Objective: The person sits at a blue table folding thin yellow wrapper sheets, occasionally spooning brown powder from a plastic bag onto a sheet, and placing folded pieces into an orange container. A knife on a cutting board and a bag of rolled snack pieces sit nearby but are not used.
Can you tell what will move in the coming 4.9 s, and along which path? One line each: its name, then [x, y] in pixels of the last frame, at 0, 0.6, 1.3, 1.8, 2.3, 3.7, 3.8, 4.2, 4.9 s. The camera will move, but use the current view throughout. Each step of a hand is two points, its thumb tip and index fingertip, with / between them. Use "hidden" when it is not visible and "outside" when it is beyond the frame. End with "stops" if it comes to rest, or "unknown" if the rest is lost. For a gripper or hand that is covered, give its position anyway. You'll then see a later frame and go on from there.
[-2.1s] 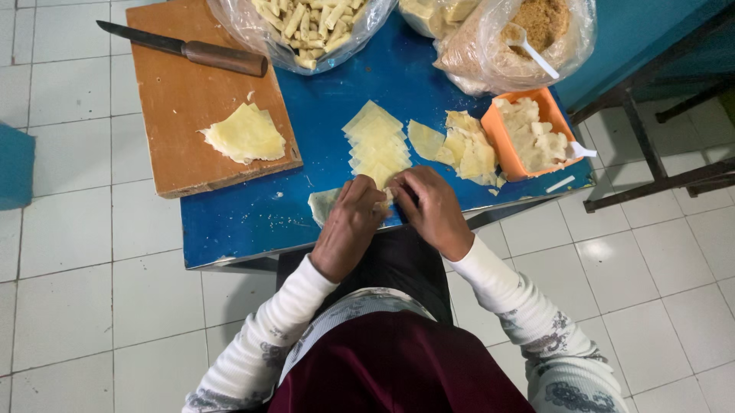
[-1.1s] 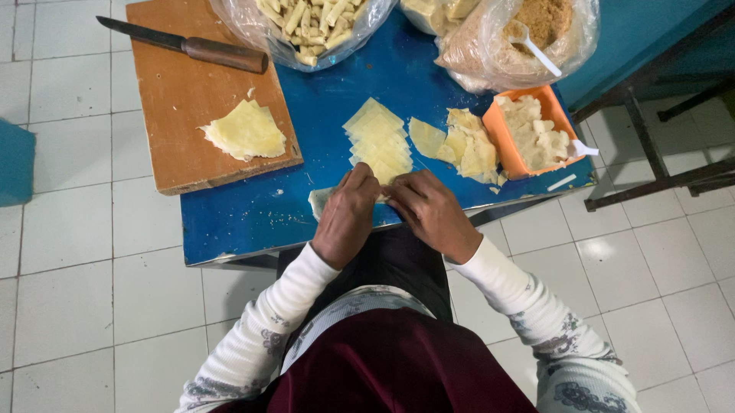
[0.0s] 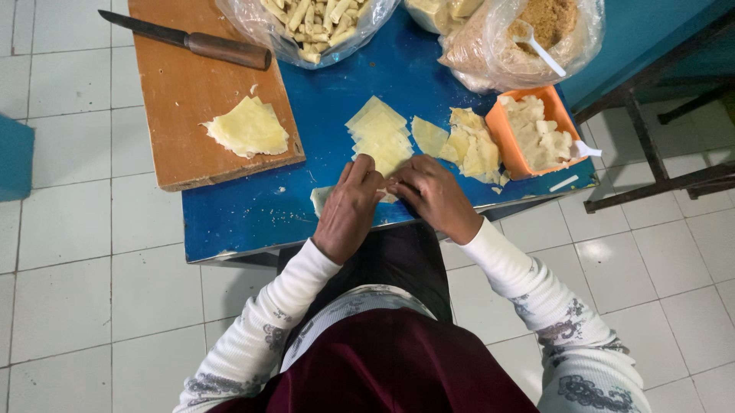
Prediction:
white plastic spoon: [539, 49] [539, 49] [539, 49] [539, 49] [538, 47] [550, 44] [551, 45] [447, 133] [403, 186]
thin yellow wrapper sheet: [386, 188] [385, 183] [391, 149] [392, 111] hidden hidden hidden hidden hidden
left hand: [385, 197]/[379, 185] [379, 186]/[379, 178] [370, 223]/[378, 193] [371, 217]/[381, 191] [371, 201]/[364, 186] [367, 196]/[350, 185] [362, 195]/[351, 191] [358, 197]/[349, 188] [363, 187]/[361, 193]
right hand: [390, 189]/[393, 179] [395, 189]/[392, 174] [405, 164]/[377, 136] [398, 111]/[391, 73] [554, 30]/[551, 17] [571, 55]/[567, 47] [571, 58]/[567, 50] [489, 147]/[475, 139] [444, 188]/[437, 181]

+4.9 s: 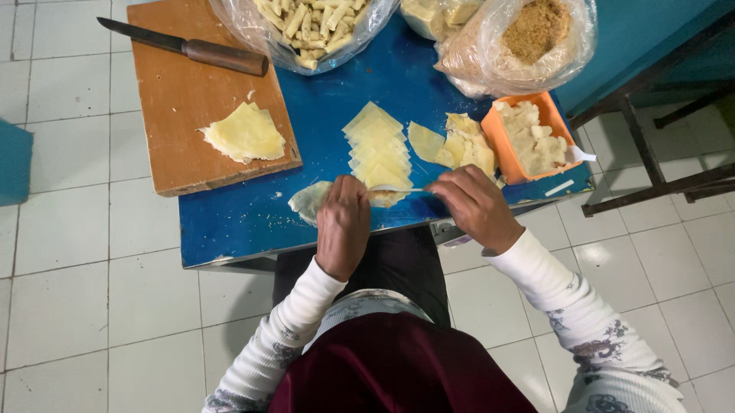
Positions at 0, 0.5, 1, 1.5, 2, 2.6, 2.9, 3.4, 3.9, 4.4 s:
white plastic spoon: [401, 190] [469, 128] [535, 47] stops
thin yellow wrapper sheet: [386, 189] [386, 189] [386, 189] [386, 192] [384, 193] [385, 187] [382, 188] [380, 187] [382, 184] [386, 170]
left hand: [360, 191]/[358, 198] [367, 190]/[363, 192] [377, 211]/[374, 187] [381, 214]/[375, 185] [382, 215]/[377, 186] [373, 184]/[373, 183] [376, 190]/[373, 187] [377, 182]/[373, 181] [378, 185]/[373, 179] [366, 211]/[373, 188]
right hand: [441, 193]/[434, 186] [508, 149]/[509, 145] [461, 136]/[454, 125] [409, 195]/[409, 184] [401, 196]/[400, 188] [393, 183]/[395, 175] [392, 196]/[387, 183] [384, 191]/[388, 180] [387, 189]/[390, 177] [402, 186]/[380, 159]

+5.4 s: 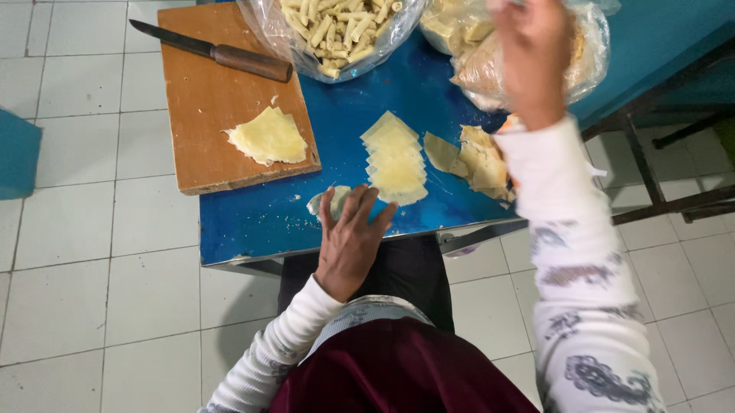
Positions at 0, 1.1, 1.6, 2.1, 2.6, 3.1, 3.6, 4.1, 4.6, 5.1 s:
white plastic spoon: [548, 65] [548, 65] [548, 65] [548, 65] [548, 65] [548, 65] [548, 65] [545, 63] [544, 78] [553, 81]
pale translucent wrapper sheet: [331, 204] [396, 202] [391, 191] [397, 191] stops
left hand: [382, 223]/[391, 203] [387, 204]/[386, 184] [382, 209]/[382, 181] [373, 204]/[371, 173] [374, 205]/[372, 173] [379, 203]/[372, 170] [380, 203]/[371, 171] [377, 201]/[369, 171] [374, 202]/[372, 173] [373, 203]/[367, 168]
right hand: outside/[492, 3] [402, 194]/[401, 165] [394, 187]/[402, 144] [504, 177]/[511, 160] [530, 198]/[540, 192] [426, 202]/[393, 180] [429, 201]/[392, 181] [539, 95]/[541, 86] [566, 85]/[557, 77] [579, 105]/[574, 91]

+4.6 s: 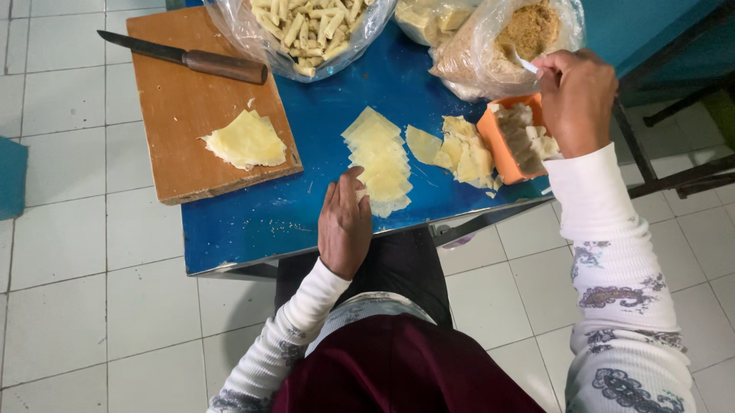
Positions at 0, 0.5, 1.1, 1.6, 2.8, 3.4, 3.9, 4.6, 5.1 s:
white plastic spoon: [525, 63] [533, 65] [400, 200] [438, 174] [519, 61] stops
left hand: [363, 199]/[358, 170] [362, 200]/[353, 166] [361, 198]/[355, 164] [366, 199]/[364, 165] [377, 221]/[378, 186] [372, 188]/[374, 188] [377, 187]/[374, 187] [381, 192]/[377, 182] [376, 196]/[373, 179]
right hand: [548, 68]/[538, 61] [562, 88]/[556, 74] [431, 214]/[423, 201] [477, 192]/[472, 188] [395, 208]/[393, 198] [393, 189]/[391, 181] [385, 197]/[389, 189] [385, 192]/[391, 184] [407, 194]/[386, 175]

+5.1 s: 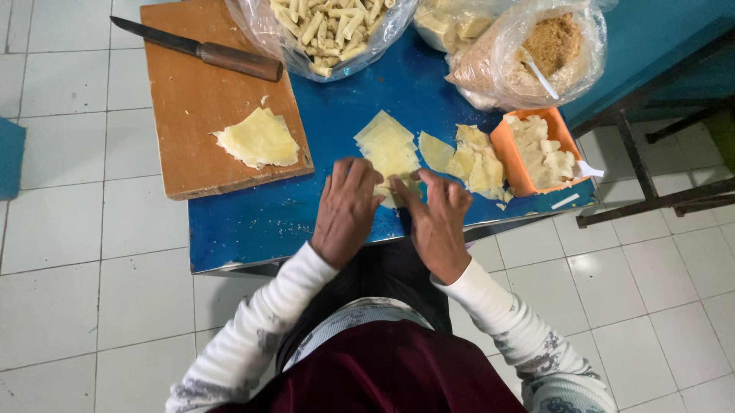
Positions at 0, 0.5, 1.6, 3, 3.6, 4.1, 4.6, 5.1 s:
white plastic spoon: [539, 73] [539, 73] [532, 69] [527, 99] [411, 193] [484, 132] [541, 73] [541, 73]
pale translucent wrapper sheet: [390, 184] [397, 160] hidden hidden hidden hidden hidden hidden
left hand: [383, 200]/[380, 183] [386, 226]/[389, 198] [369, 192]/[360, 185] [373, 192]/[367, 171] [375, 189]/[369, 166] [379, 197]/[377, 171] [375, 192]/[381, 177] [382, 209]/[386, 180]
right hand: [414, 200]/[394, 180] [391, 167]/[382, 130] [544, 85]/[549, 72] [559, 123]/[552, 116] [446, 203]/[440, 195] [518, 162]/[517, 162] [470, 158]/[464, 147] [417, 198]/[420, 184]

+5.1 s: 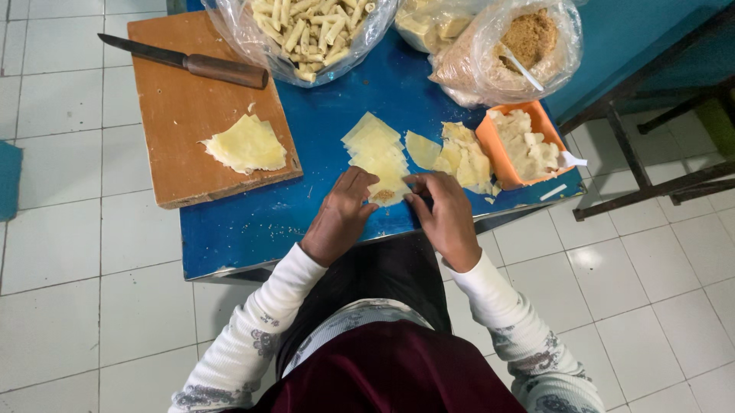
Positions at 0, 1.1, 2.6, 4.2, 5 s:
left hand: [375, 210]/[377, 181] [380, 203]/[377, 191] [365, 182]/[373, 175] [390, 221]/[395, 189] [362, 190]/[350, 180]
right hand: [409, 197]/[411, 183] [396, 183]/[399, 179] [386, 185]/[387, 175] unknown

